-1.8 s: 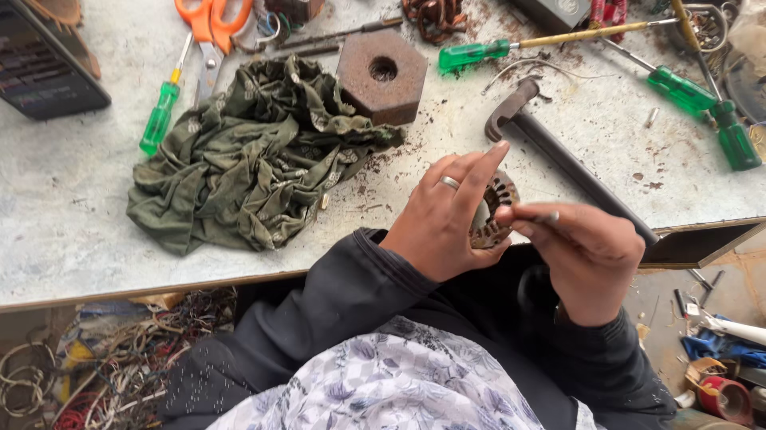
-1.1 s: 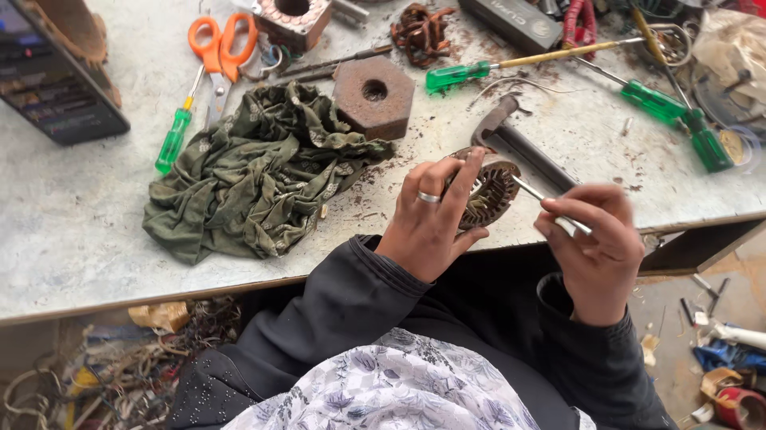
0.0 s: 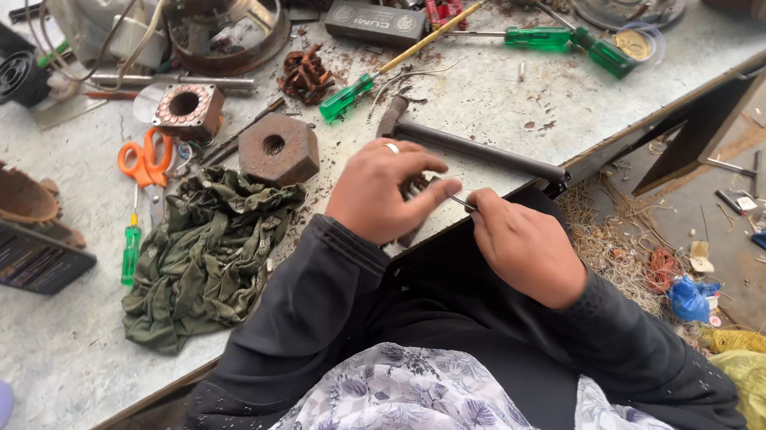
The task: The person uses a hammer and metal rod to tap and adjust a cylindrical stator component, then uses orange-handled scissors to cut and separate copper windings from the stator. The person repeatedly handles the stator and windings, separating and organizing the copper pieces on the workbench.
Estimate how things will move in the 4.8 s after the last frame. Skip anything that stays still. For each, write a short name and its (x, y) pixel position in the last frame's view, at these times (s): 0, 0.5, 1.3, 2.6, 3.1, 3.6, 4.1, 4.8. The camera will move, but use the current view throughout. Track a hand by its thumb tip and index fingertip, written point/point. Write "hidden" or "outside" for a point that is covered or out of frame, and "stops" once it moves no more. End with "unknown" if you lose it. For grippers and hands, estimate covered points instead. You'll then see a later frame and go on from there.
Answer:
slotted round metal stator core: (412, 201) (404, 207) (409, 238) stops
thin steel rod: (462, 203) (519, 193) (492, 189) (407, 165) (413, 174) (408, 191) (421, 187) (414, 198)
claw hammer with dark handle: (467, 146) (467, 146) (467, 146) (460, 115) (513, 127) (511, 160) hidden hidden
left hand: (452, 191)/(439, 172) (415, 176)/(431, 165) (435, 205)/(441, 162) (407, 189)/(407, 159) (415, 190)/(417, 165) (418, 200)/(420, 184) (426, 205)/(427, 187) (428, 211)/(426, 190)
right hand: (472, 219)/(474, 205) (548, 214)/(536, 195) (487, 194)/(468, 193) (487, 135)/(481, 117) (528, 155)/(524, 131) (552, 184)/(545, 147) (546, 201)/(532, 159) (539, 209)/(508, 165)

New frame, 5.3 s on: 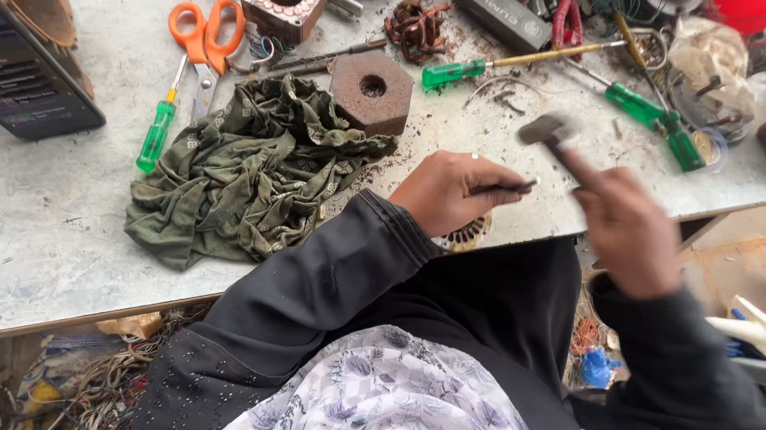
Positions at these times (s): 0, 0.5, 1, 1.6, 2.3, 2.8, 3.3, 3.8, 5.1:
slotted round metal stator core: (464, 229) (464, 229) (469, 232) (472, 236) stops
thin steel rod: (507, 188) (524, 185) (534, 151) (534, 199) (538, 189) (544, 199) (541, 201) (532, 194) (532, 197)
claw hammer with dark handle: (570, 161) (512, 144) (540, 145) (540, 145) (540, 145) (545, 154) (679, 211) hidden (536, 148)
left hand: (522, 201)/(531, 181) (532, 198)/(544, 172) (551, 168)/(543, 145) (520, 218)/(534, 191) (528, 208)/(544, 179) (534, 217)/(537, 201) (531, 220)/(539, 203) (528, 211)/(531, 196) (526, 216)/(522, 198)
right hand: (579, 195)/(573, 154) (524, 201)/(516, 162) (478, 253)/(485, 203) (477, 258)/(500, 224) (484, 263)/(501, 212) (558, 181)/(571, 135) (733, 255)/(761, 215) outside (549, 168)/(552, 128)

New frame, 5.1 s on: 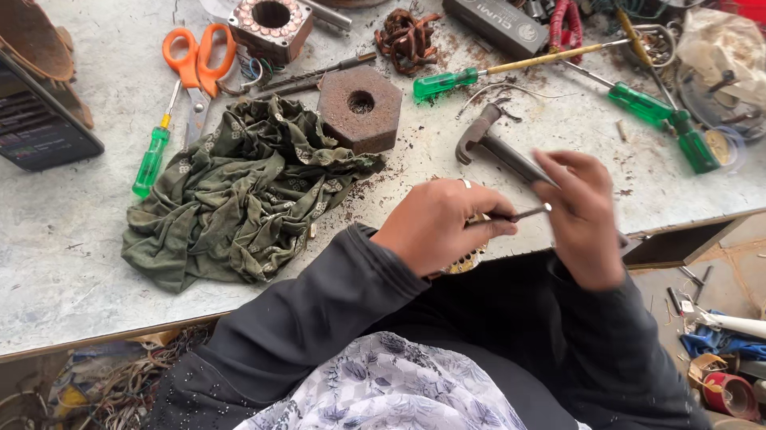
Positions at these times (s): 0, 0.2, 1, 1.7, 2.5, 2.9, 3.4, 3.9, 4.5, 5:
slotted round metal stator core: (462, 253) (473, 232) (473, 242) (472, 237) (454, 241) stops
thin steel rod: (517, 216) (521, 223) (607, 234) (535, 254) (530, 183) (522, 191) (519, 191) (508, 189) (513, 197) (515, 197)
claw hammer with dark handle: (522, 165) (540, 174) (540, 174) (540, 174) (524, 170) (678, 140) outside outside outside outside
left hand: (511, 236)/(508, 216) (503, 282)/(492, 176) (486, 261)/(502, 193) (484, 257)/(501, 196) (507, 204)/(515, 184) (505, 209)/(517, 190) (506, 209)/(514, 195) (496, 206)/(503, 194) (506, 215)/(506, 204) (516, 217)/(517, 203)
right hand: (536, 184)/(535, 146) (533, 242)/(530, 202) (621, 226)/(633, 228) (540, 252)/(553, 254) (534, 183)/(541, 150) (653, 202)/(644, 212) outside/(749, 264) (653, 227)/(657, 230) (643, 239)/(646, 220) (636, 251)/(635, 217)

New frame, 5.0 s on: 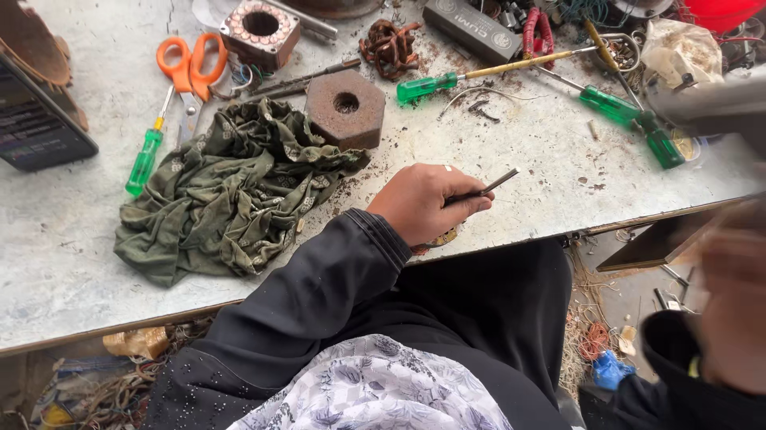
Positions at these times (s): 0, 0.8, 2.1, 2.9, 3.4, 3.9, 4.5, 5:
slotted round metal stator core: (440, 234) (445, 210) (431, 237) (428, 254) (433, 259) (422, 226) (419, 212) (431, 198)
thin steel rod: (483, 191) (472, 197) (480, 178) (449, 172) (466, 191) (415, 148) (264, 175) (234, 176)
claw hammer with dark handle: (736, 125) (575, 196) (519, 178) stops
ring of copper windings: hidden hidden hidden hidden hidden hidden (416, 221) (427, 186)
left hand: (485, 209)/(486, 197) (462, 211)/(481, 186) (488, 198)/(466, 187) (456, 191)/(473, 168) (465, 208)/(483, 194) (418, 163)/(424, 136) (265, 176)/(266, 164) (404, 198)/(396, 159)
right hand: (592, 233)/(588, 201) (609, 237)/(601, 181) (438, 264)/(452, 198) (426, 281)/(441, 203) (432, 281)/(439, 217) (426, 272)/(441, 196) (453, 190)/(446, 193) (445, 215)/(464, 149)

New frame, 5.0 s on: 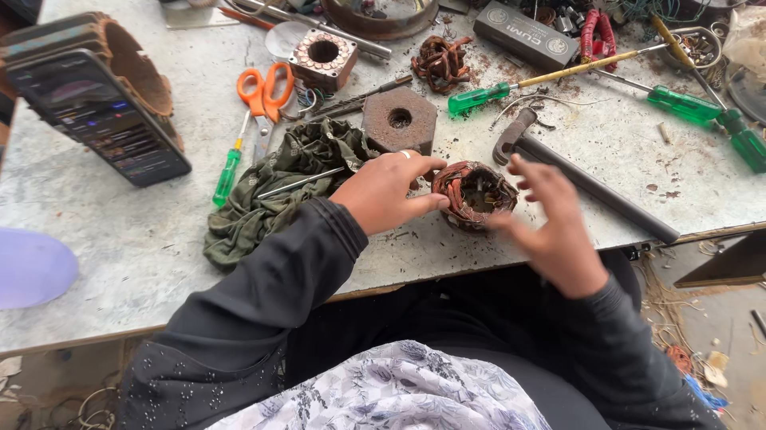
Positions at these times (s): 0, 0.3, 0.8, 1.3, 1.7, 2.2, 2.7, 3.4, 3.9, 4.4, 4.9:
slotted round metal stator core: (476, 203) (468, 204) (455, 204) (469, 209) (459, 211) (449, 203) (442, 176) (445, 182) (422, 172) (424, 177) (408, 172)
ring of copper windings: (472, 191) (459, 188) (458, 186) (494, 192) (485, 193) (502, 175) (502, 170) (526, 169) (548, 152) (475, 140) (475, 140)
left hand: (447, 204)/(441, 165) (440, 200)/(442, 179) (438, 215)/(456, 165) (479, 272)/(479, 173) (469, 246)/(466, 175) (453, 238)/(471, 173) (458, 223)/(448, 134) (440, 166)/(458, 146) (394, 144)/(441, 133) (386, 152)/(446, 144) (366, 134)/(431, 137)
right hand: (490, 220)/(511, 154) (472, 240)/(487, 165) (468, 242)/(481, 173) (482, 252)/(495, 170) (479, 221)/(499, 172) (528, 181)/(531, 158) (474, 244)/(531, 138) (499, 214)/(531, 139) (508, 201)/(581, 114) (456, 188)/(467, 150) (459, 179)/(461, 162)

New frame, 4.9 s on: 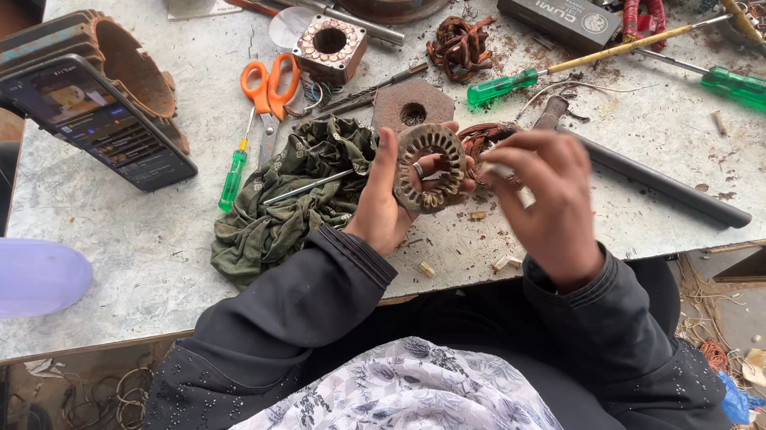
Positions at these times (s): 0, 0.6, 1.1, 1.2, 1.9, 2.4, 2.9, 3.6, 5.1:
slotted round metal stator core: (429, 168) (435, 171) (443, 173) (444, 173) (447, 185) (444, 181) (445, 179) (449, 183) (448, 188)
left hand: (381, 130)/(454, 128) (392, 134)/(461, 136) (405, 133)/(465, 136) (407, 132)/(465, 136) (414, 142)/(472, 149) (416, 148)/(475, 146) (410, 148)/(470, 146) (427, 163)/(473, 143) (424, 157)/(475, 156)
right hand: (485, 175)/(488, 157) (498, 183)/(488, 172) (448, 215)/(448, 198) (448, 213)/(449, 196) (472, 193)/(467, 177) (466, 209)/(462, 193) (451, 222)/(454, 208) (452, 226)/(454, 211) (451, 227)/(444, 208)

